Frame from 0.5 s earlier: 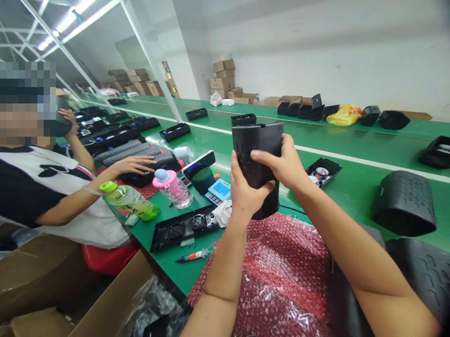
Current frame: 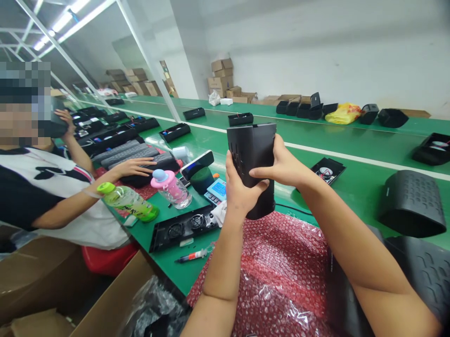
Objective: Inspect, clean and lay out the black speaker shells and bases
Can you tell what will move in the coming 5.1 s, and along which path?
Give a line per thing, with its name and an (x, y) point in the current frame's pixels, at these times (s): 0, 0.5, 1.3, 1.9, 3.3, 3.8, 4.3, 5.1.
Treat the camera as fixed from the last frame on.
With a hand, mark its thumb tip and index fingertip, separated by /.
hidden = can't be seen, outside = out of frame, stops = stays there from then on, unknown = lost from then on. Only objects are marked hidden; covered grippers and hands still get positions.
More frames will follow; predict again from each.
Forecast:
black textured speaker shell: (252, 170) (255, 171) (260, 171) (248, 169) (278, 200) (292, 201) stops
left hand: (267, 181)/(229, 150) (269, 181)/(232, 150) (276, 187)/(238, 148) (253, 177)/(234, 153) (270, 180)/(268, 164) (291, 228)/(282, 168) unknown
right hand: (250, 169)/(261, 139) (256, 141)/(261, 139) (262, 135)/(262, 134) (254, 158)/(250, 122) (280, 215)/(315, 173) (295, 223)/(327, 181) (294, 220)/(330, 178) (294, 217)/(328, 177)

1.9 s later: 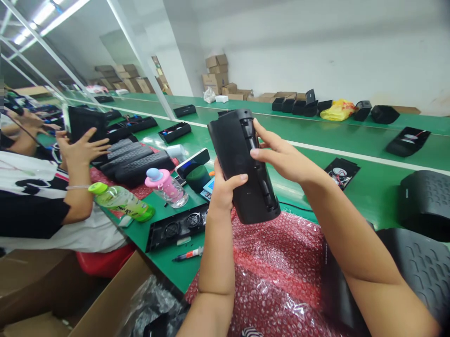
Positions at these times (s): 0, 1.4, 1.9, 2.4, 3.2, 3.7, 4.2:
black textured speaker shell: (243, 167) (274, 197) (287, 197) (287, 195) (287, 194) (285, 192) (283, 190)
left hand: (248, 175)/(230, 150) (266, 177)/(264, 162) (286, 224)/(277, 165) unknown
right hand: (249, 155)/(245, 119) (276, 211)/(309, 169) (290, 218)/(322, 177) (289, 216)/(324, 174) (288, 213)/(322, 173) (287, 211)/(316, 168) (284, 184)/(302, 165)

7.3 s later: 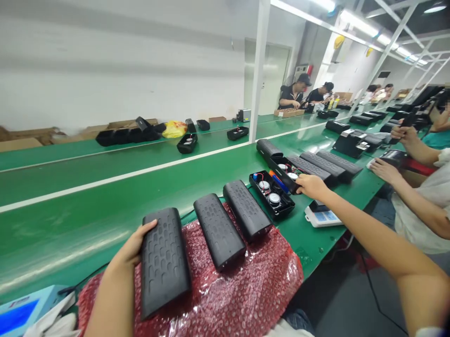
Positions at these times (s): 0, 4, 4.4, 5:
black textured speaker shell: (164, 260) (136, 299) (121, 309) outside
small thin green buffing pad: hidden hidden (209, 226) (182, 297)
left hand: (161, 226)/(165, 223) (160, 318)/(134, 317) (162, 314)/outside outside

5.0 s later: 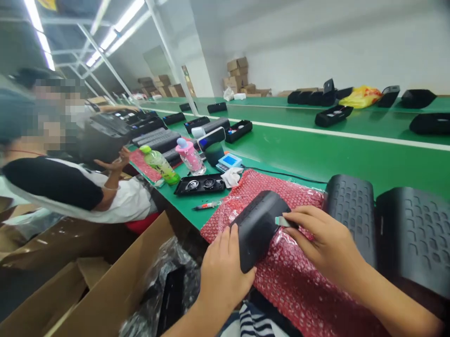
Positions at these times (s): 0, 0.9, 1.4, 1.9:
small thin green buffing pad: (282, 221) (273, 212) (264, 225) (250, 247)
left hand: (242, 262)/(234, 227) (254, 265)/(240, 232) (253, 267)/(244, 239) (253, 269)/(241, 238)
right hand: (292, 224)/(284, 221) (270, 233)/(263, 229) (266, 236)/(260, 237) (265, 242)/(258, 247)

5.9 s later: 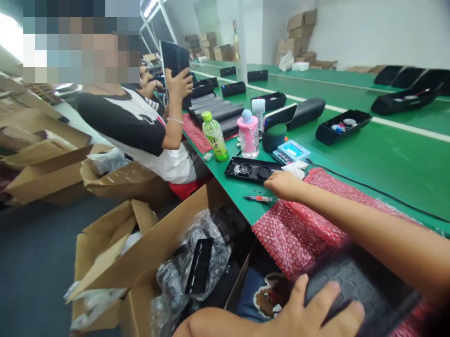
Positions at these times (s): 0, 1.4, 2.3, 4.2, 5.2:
black textured speaker shell: (355, 292) (449, 330) (347, 270) (348, 261) (344, 258)
green and gray buffing block: hidden hidden (431, 271) hidden (370, 288)
left hand: outside outside (326, 303)/(325, 242) (320, 310)/(328, 239) (320, 307)/(321, 235)

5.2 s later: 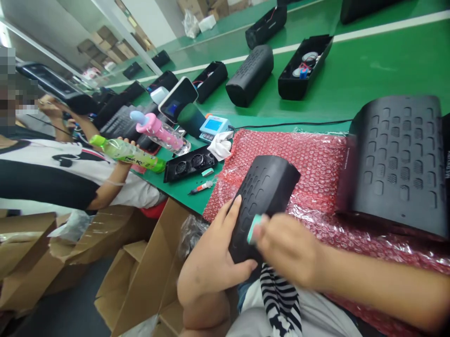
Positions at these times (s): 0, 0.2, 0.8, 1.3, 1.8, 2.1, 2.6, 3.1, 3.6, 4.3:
green and gray buffing block: (255, 229) (267, 193) (283, 183) (286, 182) (265, 206) (266, 197) (244, 256) (244, 240) (259, 209) (249, 253)
left hand: (248, 258)/(238, 200) (247, 258)/(237, 200) (263, 274)/(240, 200) (256, 268)/(237, 200) (251, 265)/(238, 203) (249, 266)/(236, 202) (262, 279)/(236, 200) (266, 287)/(235, 201) (270, 288)/(238, 200) (265, 287)/(237, 199)
right hand: (268, 231)/(261, 228) (268, 219)/(263, 212) (289, 189)/(282, 180) (284, 190)/(284, 179) (271, 232)/(262, 225) (270, 228)/(261, 222) (270, 250)/(258, 243) (273, 248)/(258, 241) (276, 241)/(256, 235) (281, 256)/(256, 252)

